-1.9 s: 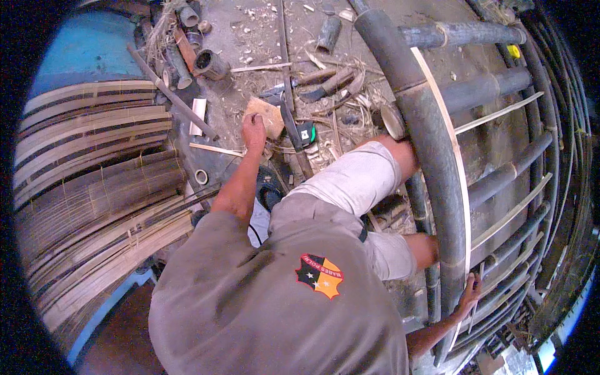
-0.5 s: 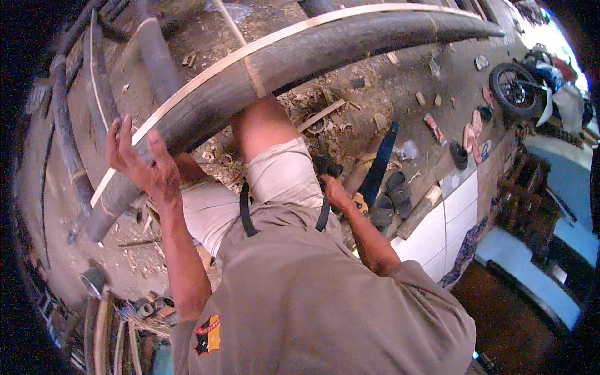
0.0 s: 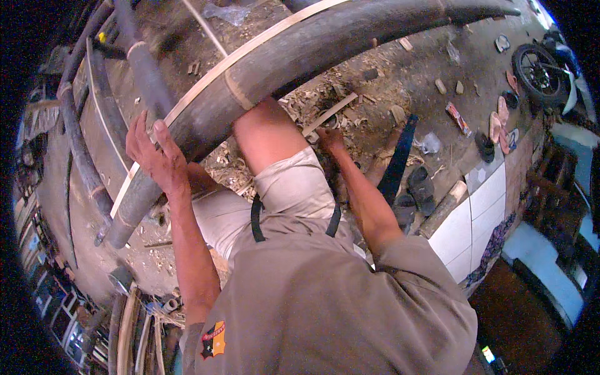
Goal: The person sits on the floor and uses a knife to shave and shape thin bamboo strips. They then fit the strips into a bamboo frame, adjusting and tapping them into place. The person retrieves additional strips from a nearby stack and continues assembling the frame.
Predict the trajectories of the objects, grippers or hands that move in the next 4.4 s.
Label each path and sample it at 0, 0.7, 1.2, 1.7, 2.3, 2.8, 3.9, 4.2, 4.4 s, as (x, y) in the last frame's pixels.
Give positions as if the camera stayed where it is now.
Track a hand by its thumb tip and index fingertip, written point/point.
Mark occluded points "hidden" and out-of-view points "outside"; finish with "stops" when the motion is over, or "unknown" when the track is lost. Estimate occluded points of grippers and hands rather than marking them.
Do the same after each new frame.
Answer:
thin pale bamboo strip: (327, 115) (335, 112) (370, 108) (453, 97) (386, 135) (397, 130) hidden (60, 192) (69, 206)
left hand: (161, 122)/(144, 113) (158, 122)/(145, 115) (167, 121)/(152, 116) (171, 120)/(156, 114) (170, 135)/(157, 128) (168, 136)/(157, 129) (230, 183)/(211, 146) (187, 210)/(183, 197) (183, 224)/(184, 215)
right hand: (317, 132)/(321, 135) (319, 112)/(320, 119) (378, 100)/(371, 102) (468, 84)/(464, 80) (383, 120)/(385, 125) (394, 116)/(395, 113) unknown

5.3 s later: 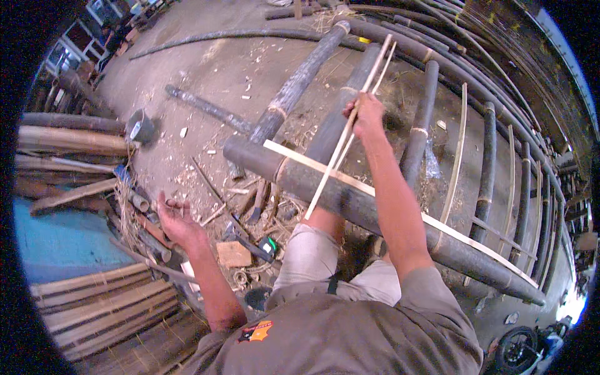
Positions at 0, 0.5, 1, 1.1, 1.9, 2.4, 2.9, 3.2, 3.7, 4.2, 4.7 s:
thin pale bamboo strip: (349, 126) (330, 101) (331, 99) (330, 99) (318, 97) (318, 96) (308, 89) (306, 86) (306, 91) (301, 91) (309, 86)
left hand: (166, 201)/(169, 192) (258, 136)/(248, 121) (256, 136)/(247, 125) (256, 136)/(248, 124) (247, 142)/(249, 130) (257, 144)/(259, 133) (260, 142)/(259, 133) (259, 143)/(257, 134) (256, 142)/(255, 134) (251, 142)/(249, 132) (252, 140)/(250, 131)
right hand: (358, 92)/(356, 97) (335, 74)/(334, 76) (333, 75)/(332, 77) (333, 74)/(332, 76) (333, 74)/(331, 75) (329, 76)/(327, 78) (319, 72)/(319, 75) (316, 71)/(318, 73) (312, 73)/(314, 74) (309, 72)/(315, 74) (313, 69)/(315, 70)

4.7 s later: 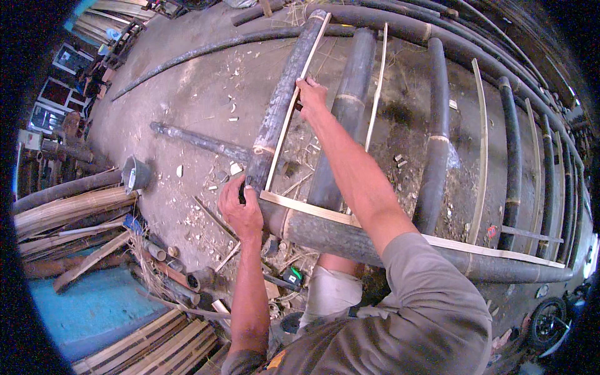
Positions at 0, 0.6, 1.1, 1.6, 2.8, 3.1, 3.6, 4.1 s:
thin pale bamboo strip: (294, 100) (291, 104) (295, 101) (281, 103) (283, 88) (276, 88) (276, 114) (296, 99)
left hand: (246, 191)/(241, 180) (246, 193)/(241, 182) (246, 192)/(241, 181) (240, 192)/(237, 183) (228, 190)/(221, 185) (226, 192)/(221, 187) (224, 193)/(224, 184) (249, 190)/(261, 189)
right hand: (293, 80)/(297, 79) (293, 83)/(302, 81) (296, 82)/(304, 79) (289, 83)/(293, 81) (276, 86)/(283, 84) (273, 87)/(280, 85) (283, 85)/(287, 84) (295, 78)/(294, 80)

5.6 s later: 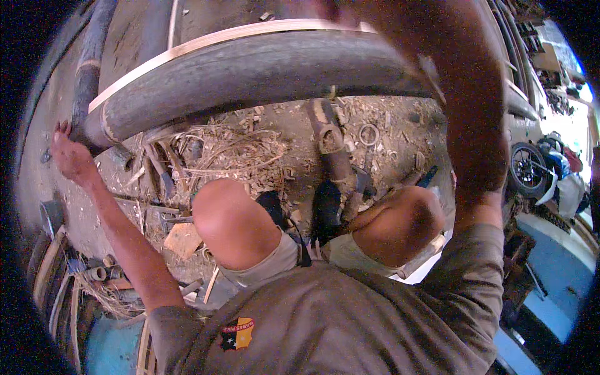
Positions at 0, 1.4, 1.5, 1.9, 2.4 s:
left hand: (63, 133)/(63, 122) (333, 158)/(329, 144) (342, 161)/(337, 146) (351, 162)/(347, 148) (351, 159)/(345, 149)
right hand: outside (360, 234)/(370, 221) (356, 240)/(368, 224) (355, 246)/(370, 230) (386, 253)/(398, 237)

